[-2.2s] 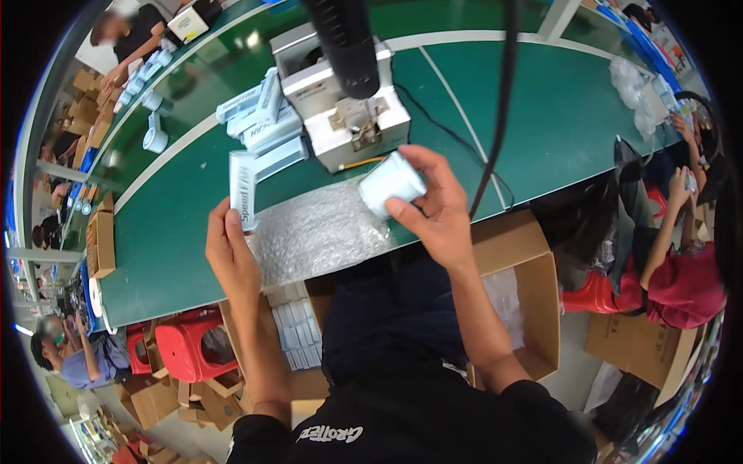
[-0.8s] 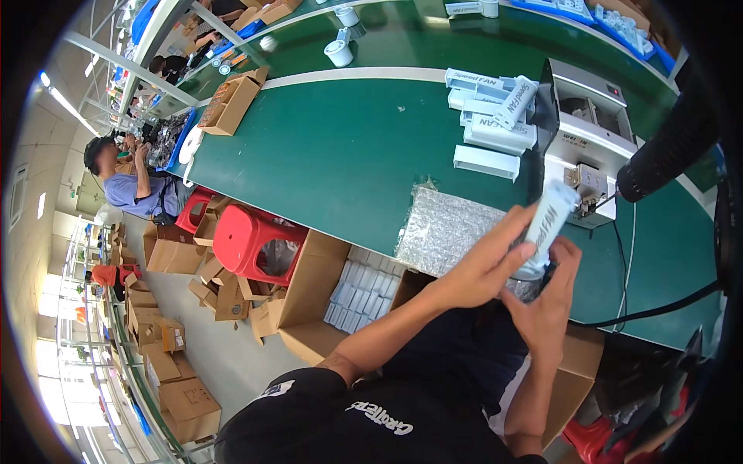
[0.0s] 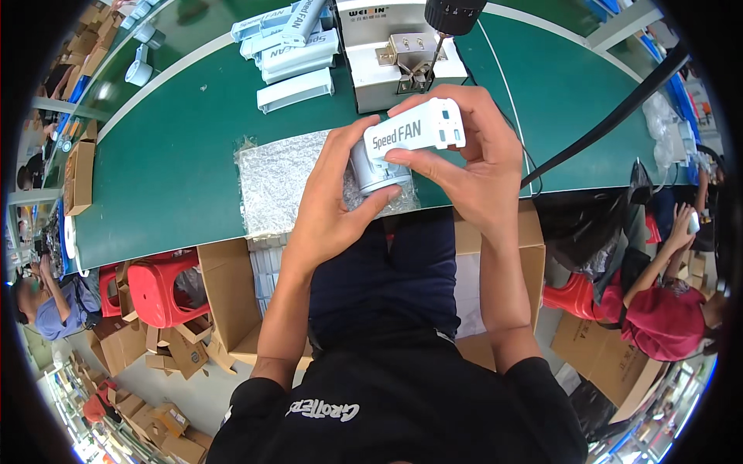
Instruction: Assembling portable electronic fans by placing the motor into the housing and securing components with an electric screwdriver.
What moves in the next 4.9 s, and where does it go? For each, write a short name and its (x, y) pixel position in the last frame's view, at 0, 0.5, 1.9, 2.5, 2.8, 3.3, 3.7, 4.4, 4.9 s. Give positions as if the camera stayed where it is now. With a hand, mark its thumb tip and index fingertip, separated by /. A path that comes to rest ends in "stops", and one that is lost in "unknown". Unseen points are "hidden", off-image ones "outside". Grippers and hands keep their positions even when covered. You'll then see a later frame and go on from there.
light blue Speed FAN handle housing: (414, 130) (420, 151) (360, 111) (369, 107) (373, 108) (382, 107) (383, 111) (370, 117) (364, 114)
light blue cylindrical fan motor head: (377, 169) (379, 171) (357, 155) stops
black electric screwdriver: (455, 12) (455, 12) outside outside outside outside outside hidden outside
left hand: (394, 191)/(375, 119) (397, 198)/(387, 131) (379, 168)/(346, 118) (383, 161)/(350, 112) (385, 162)/(353, 112) (387, 165)/(354, 114) (387, 166)/(354, 115) (382, 168)/(350, 119) (378, 166)/(346, 120)
right hand: (394, 157)/(415, 100) (396, 170)/(415, 120) unknown

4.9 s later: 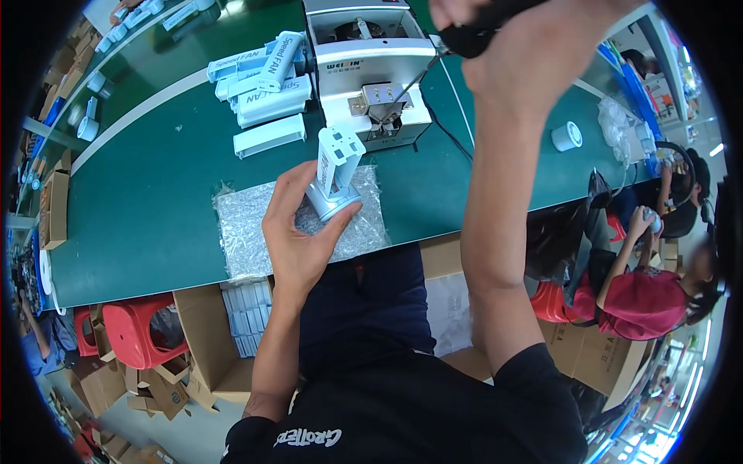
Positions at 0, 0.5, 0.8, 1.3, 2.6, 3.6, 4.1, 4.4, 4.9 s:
light blue Speed FAN handle housing: (338, 160) (335, 164) (334, 165) (337, 161) (343, 169) (342, 172) (339, 171) (344, 173) (349, 170)
light blue cylindrical fan motor head: (333, 200) (328, 207) (326, 211) (324, 205) (338, 209) (337, 210) (339, 212) stops
black electric screwdriver: (493, 21) (522, 31) (513, 56) (491, 53) (560, 61) (417, 72) (448, 37) (450, 39) (539, 67)
left hand: (352, 209)/(321, 166) (356, 205)/(326, 162) (360, 203)/(327, 159) (360, 207)/(330, 161) (365, 207)/(337, 161) (365, 206)/(338, 159) (361, 204)/(332, 162) stops

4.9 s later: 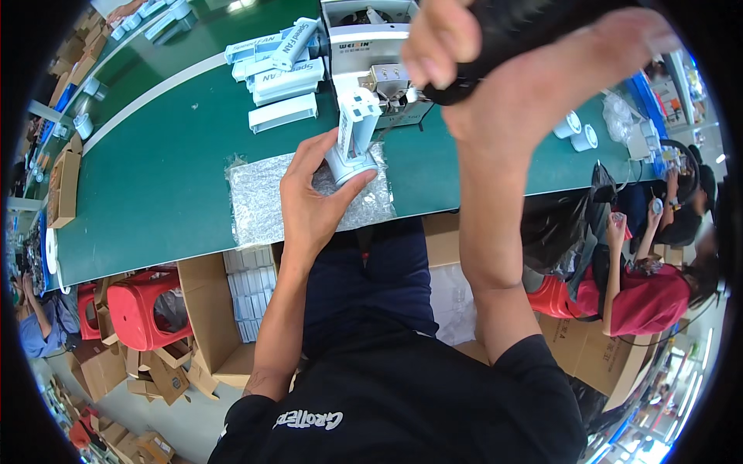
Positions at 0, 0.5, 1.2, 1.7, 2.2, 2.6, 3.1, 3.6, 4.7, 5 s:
light blue Speed FAN handle housing: (356, 123) (348, 123) (346, 130) (163, 90) (121, 95) stops
light blue cylindrical fan motor head: (351, 164) (347, 166) (344, 169) (192, 101) (146, 50) stops
black electric screwdriver: (517, 32) (444, 31) (412, 36) (341, 31) stops
light blue Speed FAN handle housing: (282, 113) (282, 113) (282, 113) (282, 113) (282, 113) (274, 127) (284, 161) (288, 163) (351, 147) (361, 142)
light blue cylindrical fan motor head: (567, 125) (567, 125) (567, 125) (567, 125) (567, 123) (533, 234) (358, 195) (365, 216) (364, 189) (355, 190)
left hand: (370, 177)/(341, 133) (370, 175)/(339, 133) (373, 176)/(345, 133) (163, 97)/(174, 109) (214, 74)/(213, 68) (261, 145)/(256, 123) (273, 166)/(288, 147) (272, 166)/(293, 145) (337, 151)/(368, 123) (368, 204)/(349, 127)

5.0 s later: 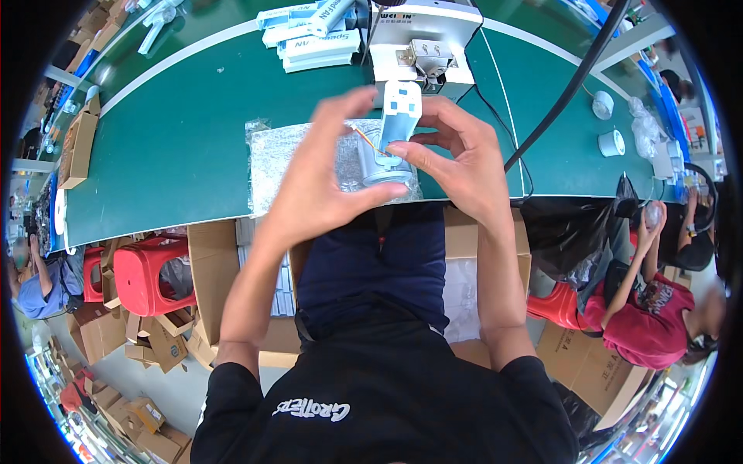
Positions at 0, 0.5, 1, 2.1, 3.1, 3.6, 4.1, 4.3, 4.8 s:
black electric screwdriver: (387, 3) hidden hidden (586, 26) (471, 24) outside (573, 17) (549, 22) (467, 16)
light blue Speed FAN handle housing: (399, 114) (413, 145) (409, 137) (389, 105) (393, 106) (378, 104) (391, 98) (381, 96) (391, 93)
light blue cylindrical fan motor head: (385, 165) (389, 166) (389, 168) (385, 149) (384, 148) (374, 142) (386, 138) stops
left hand: (399, 180)/(388, 97) (403, 188)/(393, 125) (397, 186)/(391, 132) (400, 166)/(377, 120) (402, 165)/(380, 122) (396, 158)/(371, 113) (396, 153)/(370, 109) stops
right hand: (395, 150)/(398, 113) (411, 164)/(408, 119) outside unknown

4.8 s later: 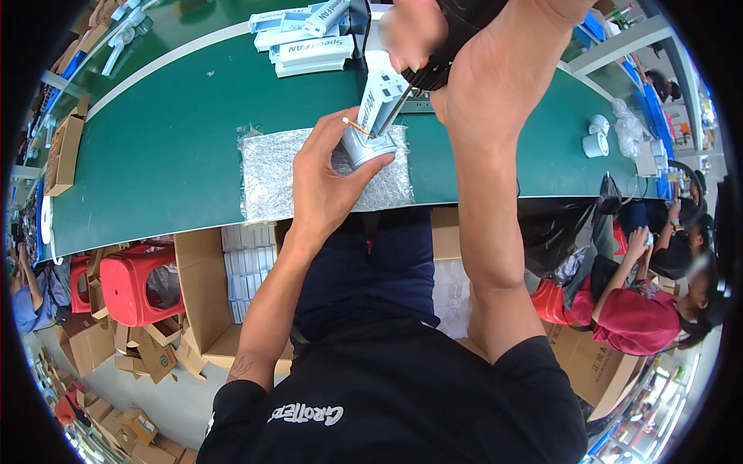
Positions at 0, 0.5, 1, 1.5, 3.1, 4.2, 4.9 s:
black electric screwdriver: (464, 29) (487, 11) (572, 40) (520, 28) (540, 33) (647, 74) outside
light blue Speed FAN handle housing: (381, 100) (391, 102) (389, 106) (385, 104) (371, 112) (274, 93) (94, 68)
light blue cylindrical fan motor head: (369, 143) (379, 144) (375, 148) (371, 147) (360, 151) (271, 158) (110, 48)
left hand: (388, 159)/(363, 114) (385, 162)/(359, 117) (387, 159)/(362, 114) (389, 158)/(364, 114) (388, 155)/(363, 117) (323, 142)/(296, 111) (190, 32)/(187, 23)

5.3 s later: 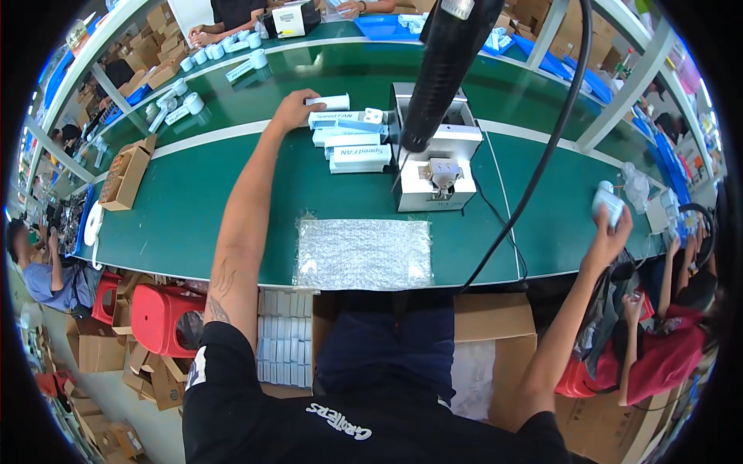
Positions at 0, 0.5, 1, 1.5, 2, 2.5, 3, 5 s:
black electric screwdriver: (447, 58) (447, 58) (447, 58) (447, 58) (447, 58) (447, 58) (447, 58) (551, 115)
light blue Speed FAN handle housing: (327, 104) (308, 189) (349, 208) (357, 213) (398, 219) (425, 203) (438, 219) (417, 194)
light blue cylindrical fan motor head: (607, 208) (384, 260) (422, 236) (419, 243) (404, 242) (399, 237) (407, 233) (404, 225)
left hand: (319, 105)/(315, 99) (300, 177)/(312, 169) (346, 213)/(339, 190) (340, 221)/(343, 197) (357, 214)/(391, 202) (400, 243)/(385, 198) (418, 255)/(410, 207) (422, 237)/(405, 198)
right hand: (600, 209)/(618, 202) (387, 287)/(389, 232) (414, 258)/(427, 208) (417, 265)/(409, 218) (399, 263)/(420, 227) (421, 214)/(420, 193) (433, 226)/(428, 207) (619, 94)/(541, 85)

